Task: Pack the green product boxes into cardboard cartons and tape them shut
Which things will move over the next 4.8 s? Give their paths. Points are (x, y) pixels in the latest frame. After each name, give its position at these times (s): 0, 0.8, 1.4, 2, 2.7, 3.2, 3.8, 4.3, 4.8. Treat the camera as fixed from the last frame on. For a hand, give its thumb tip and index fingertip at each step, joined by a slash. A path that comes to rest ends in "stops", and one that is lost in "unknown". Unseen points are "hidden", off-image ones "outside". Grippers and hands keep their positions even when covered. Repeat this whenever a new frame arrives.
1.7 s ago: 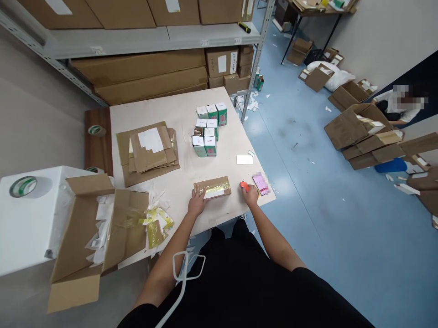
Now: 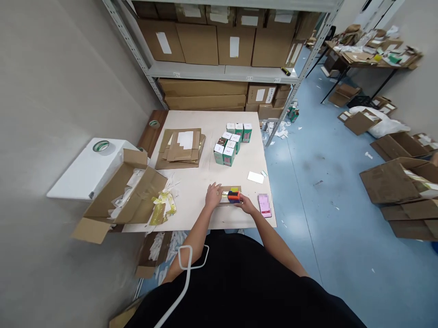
orange and blue tape dispenser: (235, 197) (233, 200) (231, 197) (230, 194) (227, 193) (224, 192) (223, 192) (235, 192) (236, 192)
left hand: (222, 189)/(222, 184) (229, 200)/(231, 199) (224, 193)/(226, 195) (215, 188)/(216, 190) (202, 190)/(201, 192) (205, 195)/(205, 197) (207, 194)/(209, 195) (213, 191)/(214, 192) unknown
right hand: (233, 204)/(232, 197) (234, 206)/(234, 203) (230, 204)/(231, 200) (229, 200)/(231, 195) (226, 195)/(230, 192) (222, 194)/(228, 192) (222, 192)/(229, 192) (232, 193)/(240, 191) (235, 195)/(243, 193)

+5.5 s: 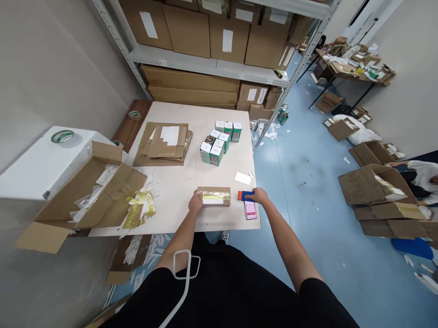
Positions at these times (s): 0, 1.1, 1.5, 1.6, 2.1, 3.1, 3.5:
small cardboard carton: (214, 197) (180, 198) (183, 198) (186, 198) (206, 201) (191, 198) (186, 197)
orange and blue tape dispenser: (246, 196) (187, 193) (188, 193) (192, 193) (214, 197) (225, 201) (190, 196)
left hand: (202, 192)/(200, 192) (180, 183)/(180, 180) (182, 185)/(180, 182) (185, 185)/(184, 182) (204, 189)/(202, 186) unknown
right hand: (246, 197)/(253, 198) (188, 192)/(196, 194) (188, 193)/(196, 195) (191, 193)/(199, 195) (212, 197)/(221, 199) (224, 201)/(233, 205) (190, 195)/(199, 200)

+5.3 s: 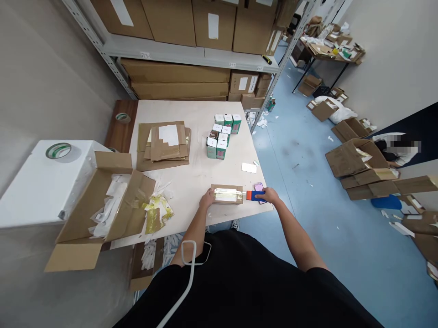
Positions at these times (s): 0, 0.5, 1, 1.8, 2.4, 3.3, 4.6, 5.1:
small cardboard carton: (227, 195) (226, 194) (212, 192) (210, 193) (208, 193) (208, 192) (209, 179) (210, 178)
orange and blue tape dispenser: (255, 195) (261, 194) (234, 192) (217, 188) (240, 187) stops
left hand: (212, 189)/(211, 189) (212, 188)/(212, 189) (196, 187)/(193, 188) unknown
right hand: (256, 197)/(262, 198) (261, 196)/(268, 197) (231, 193)/(238, 196) (214, 189)/(224, 189) (237, 189)/(248, 189) (235, 191)/(234, 187) (219, 188)/(222, 176) (239, 173)/(243, 167)

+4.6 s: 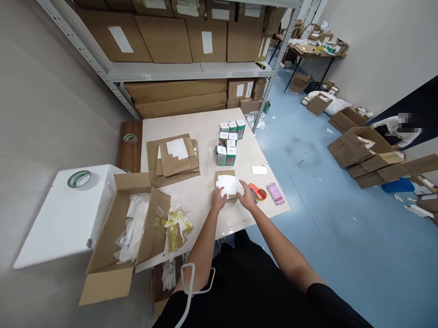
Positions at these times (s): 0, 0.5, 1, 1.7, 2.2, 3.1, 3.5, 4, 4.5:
white shipping label: (259, 170) (259, 170) (254, 172) (252, 173) (257, 166) (247, 174) (247, 171) (245, 172) (245, 175)
left hand: (225, 195)/(224, 188) (229, 199)/(223, 191) (228, 206)/(222, 192) (228, 200)/(220, 192) (255, 168)/(253, 173) (245, 177)/(242, 166) (247, 175)/(244, 174) stops
right hand: (238, 193)/(238, 181) (253, 176)/(255, 170) (256, 172)/(261, 169) (259, 172)/(258, 174) (255, 173)/(252, 173) (254, 167)/(251, 168) (259, 163)/(256, 165) (248, 172)/(245, 171) (249, 172)/(250, 174)

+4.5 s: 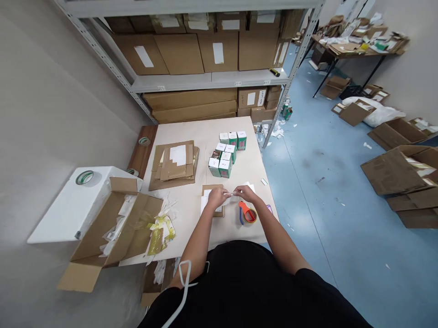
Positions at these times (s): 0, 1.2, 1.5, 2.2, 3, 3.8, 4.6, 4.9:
white shipping label: (229, 195) (211, 199) (208, 198) (206, 200) (217, 188) (219, 201) (216, 200) (215, 202)
left hand: (231, 194)/(230, 195) (201, 182)/(205, 190) (199, 178)/(200, 186) (199, 179)/(197, 187) (202, 184)/(202, 182) (227, 196)/(228, 195) (223, 195)/(225, 194) (223, 200)/(225, 198)
right hand: (232, 193)/(234, 195) (228, 195)/(227, 192) (228, 194)/(227, 196) (226, 199)/(227, 200) (229, 196)/(228, 197) (227, 195)/(227, 196) (228, 198)/(227, 200) (225, 199)/(224, 201)

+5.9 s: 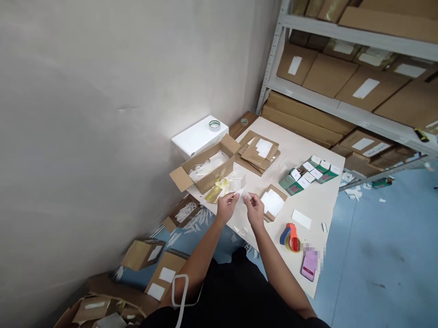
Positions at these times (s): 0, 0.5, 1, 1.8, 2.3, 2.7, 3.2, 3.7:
white shipping label: (237, 194) (147, 205) (101, 248) (186, 190) (260, 183) (278, 196) stops
label backing paper: hidden (188, 198) (155, 217) hidden hidden hidden hidden hidden
left hand: (241, 195)/(241, 201) (136, 210)/(144, 208) (89, 254)/(102, 252) (191, 203)/(186, 192) (251, 189)/(245, 187) (271, 195)/(268, 194) stops
right hand: (244, 196)/(245, 194) (191, 201)/(195, 203) (156, 213)/(159, 215) (189, 197)/(192, 200) (263, 192)/(260, 193) (280, 201)/(279, 201) (280, 205)/(283, 205) (278, 206)/(283, 207)

